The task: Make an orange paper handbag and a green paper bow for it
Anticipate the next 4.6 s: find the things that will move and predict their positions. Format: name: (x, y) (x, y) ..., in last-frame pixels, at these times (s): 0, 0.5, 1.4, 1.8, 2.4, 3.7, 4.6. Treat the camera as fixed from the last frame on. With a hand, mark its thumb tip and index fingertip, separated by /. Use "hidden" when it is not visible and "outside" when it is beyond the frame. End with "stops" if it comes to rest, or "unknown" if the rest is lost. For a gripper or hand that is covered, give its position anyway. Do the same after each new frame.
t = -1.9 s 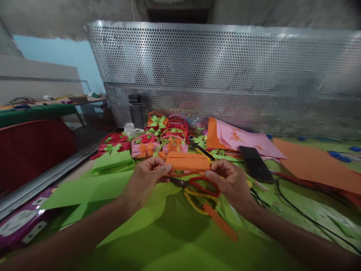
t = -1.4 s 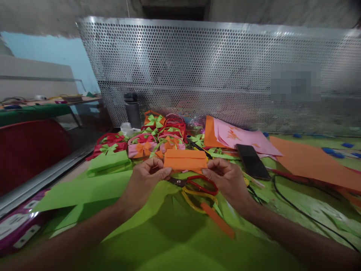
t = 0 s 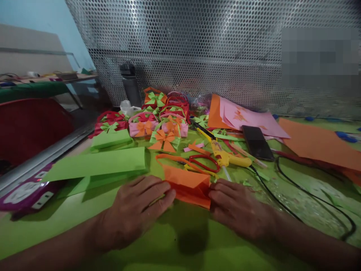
orange paper handbag: (188, 187) (190, 183) (188, 179) (187, 180) (186, 180) (191, 184) (190, 185)
left hand: (167, 201)/(176, 195) (175, 193)/(183, 195) (177, 197)/(188, 194) (165, 208)/(178, 198) (175, 210)/(185, 195) (180, 204)/(182, 191) (182, 202)/(184, 190)
right hand: (211, 206)/(215, 214) (213, 207)/(214, 205) (212, 194)/(201, 202) (213, 192)/(200, 200) (201, 195)/(196, 189) (201, 173)/(201, 176) (203, 178)/(192, 180)

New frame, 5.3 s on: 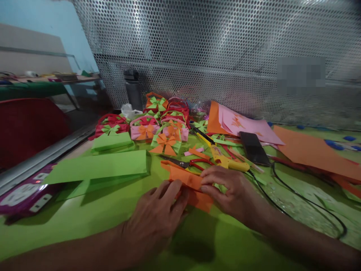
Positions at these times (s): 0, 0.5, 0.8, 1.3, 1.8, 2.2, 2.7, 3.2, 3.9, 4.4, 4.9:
orange paper handbag: (191, 187) (193, 191) (194, 173) (187, 188) (192, 178) (194, 183) (192, 186) (190, 186) (194, 188) (195, 190) (194, 194)
left hand: (184, 206)/(186, 193) (178, 200)/(180, 192) (157, 162)/(160, 163) (162, 181)/(195, 184) (175, 177)/(170, 176) (175, 179)/(175, 183) (177, 180)/(171, 190) (180, 181)/(172, 192) (184, 187)/(179, 184) (180, 192)/(186, 186) (180, 192)/(181, 196)
right hand: (202, 184)/(201, 191) (202, 182)/(199, 185) (210, 170)/(211, 171) (204, 180)/(205, 182) (208, 176)/(210, 180) (208, 175)/(210, 179) (206, 179)/(207, 179) (202, 183)/(197, 182) (200, 178)/(198, 181) (203, 180)/(199, 184) (202, 186)/(198, 188)

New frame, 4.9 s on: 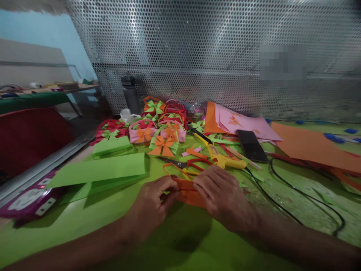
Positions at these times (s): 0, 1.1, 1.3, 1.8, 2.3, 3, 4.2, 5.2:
orange paper handbag: (190, 193) (191, 194) (193, 195) (194, 193) (192, 195) (194, 199) (188, 199) (188, 176)
left hand: (178, 192)/(178, 196) (172, 196)/(177, 202) (171, 196)/(176, 203) (168, 197)/(173, 206) (172, 199)/(177, 200) (178, 208)/(186, 202) (171, 201)/(168, 198) (177, 168)/(198, 175)
right hand: (198, 185)/(194, 187) (212, 191)/(195, 184) (215, 191)/(199, 183) (206, 184)/(203, 188) (202, 186)/(204, 193) (212, 197)/(202, 195) (207, 202)/(204, 206) (218, 191)/(198, 182)

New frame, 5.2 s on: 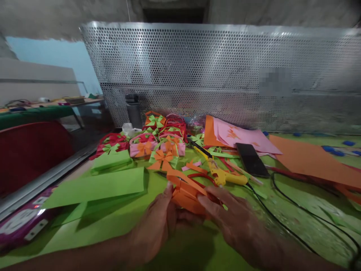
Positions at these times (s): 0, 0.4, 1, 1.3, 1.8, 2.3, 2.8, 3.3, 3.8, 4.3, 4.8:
orange paper handbag: (188, 194) (183, 191) (180, 192) (184, 190) (183, 191) (178, 188) (179, 191) (179, 192) (178, 189) stops
left hand: (177, 185)/(199, 193) (186, 199)/(186, 186) (183, 192)/(188, 188) (176, 179)/(180, 176) (178, 181)/(187, 182) (181, 190)/(192, 189) (183, 192)/(196, 193) (183, 194)/(194, 195) (179, 191)/(191, 192) stops
right hand: (219, 211)/(198, 201) (209, 212)/(192, 202) (195, 232)/(185, 210) (198, 221)/(204, 179) (197, 220)/(196, 187) (192, 226)/(191, 189) (193, 223)/(192, 191) (192, 218)/(191, 210) (189, 212)/(188, 207) (189, 218)/(188, 206) (188, 217)/(187, 206)

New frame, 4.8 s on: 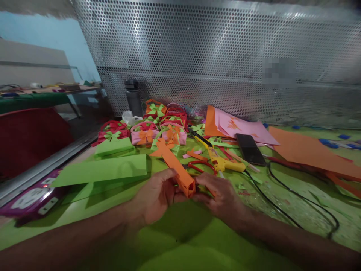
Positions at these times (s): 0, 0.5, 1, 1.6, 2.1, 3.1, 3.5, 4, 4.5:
orange paper handbag: (179, 172) (180, 173) (180, 173) (181, 173) (178, 172) (196, 178) (196, 182) (186, 180) (193, 184)
left hand: (180, 174)/(189, 175) (183, 175)/(192, 178) (182, 174)/(189, 177) (182, 176)/(190, 176) (183, 173)/(191, 175) (187, 194)/(195, 165) (197, 200)/(197, 167) (185, 189)/(187, 164) (192, 203)/(198, 170)
right hand: (190, 196)/(188, 187) (190, 194)/(194, 197) (193, 193)/(192, 192) (199, 195)/(192, 193) (198, 197)/(191, 192) (200, 197)/(203, 159) (195, 200)/(202, 159) (208, 191)/(206, 181) (214, 193)/(208, 186)

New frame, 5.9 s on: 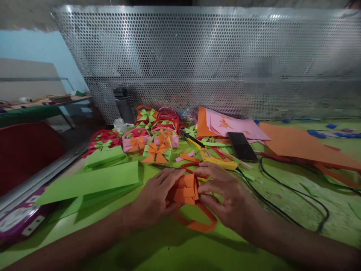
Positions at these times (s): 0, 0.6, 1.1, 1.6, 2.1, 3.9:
orange paper handbag: (184, 190) (183, 189) (183, 186) (184, 192) (182, 197) (180, 197)
left hand: (184, 202)/(187, 171) (184, 200)/(186, 170) (178, 193)/(180, 168) (185, 207)/(188, 178) (186, 219)/(190, 192) (182, 217)/(191, 184)
right hand: (200, 191)/(196, 199) (200, 192)/(199, 199) (207, 191)/(203, 196) (207, 194)/(199, 194) (206, 194)/(195, 182) (205, 196)/(191, 186)

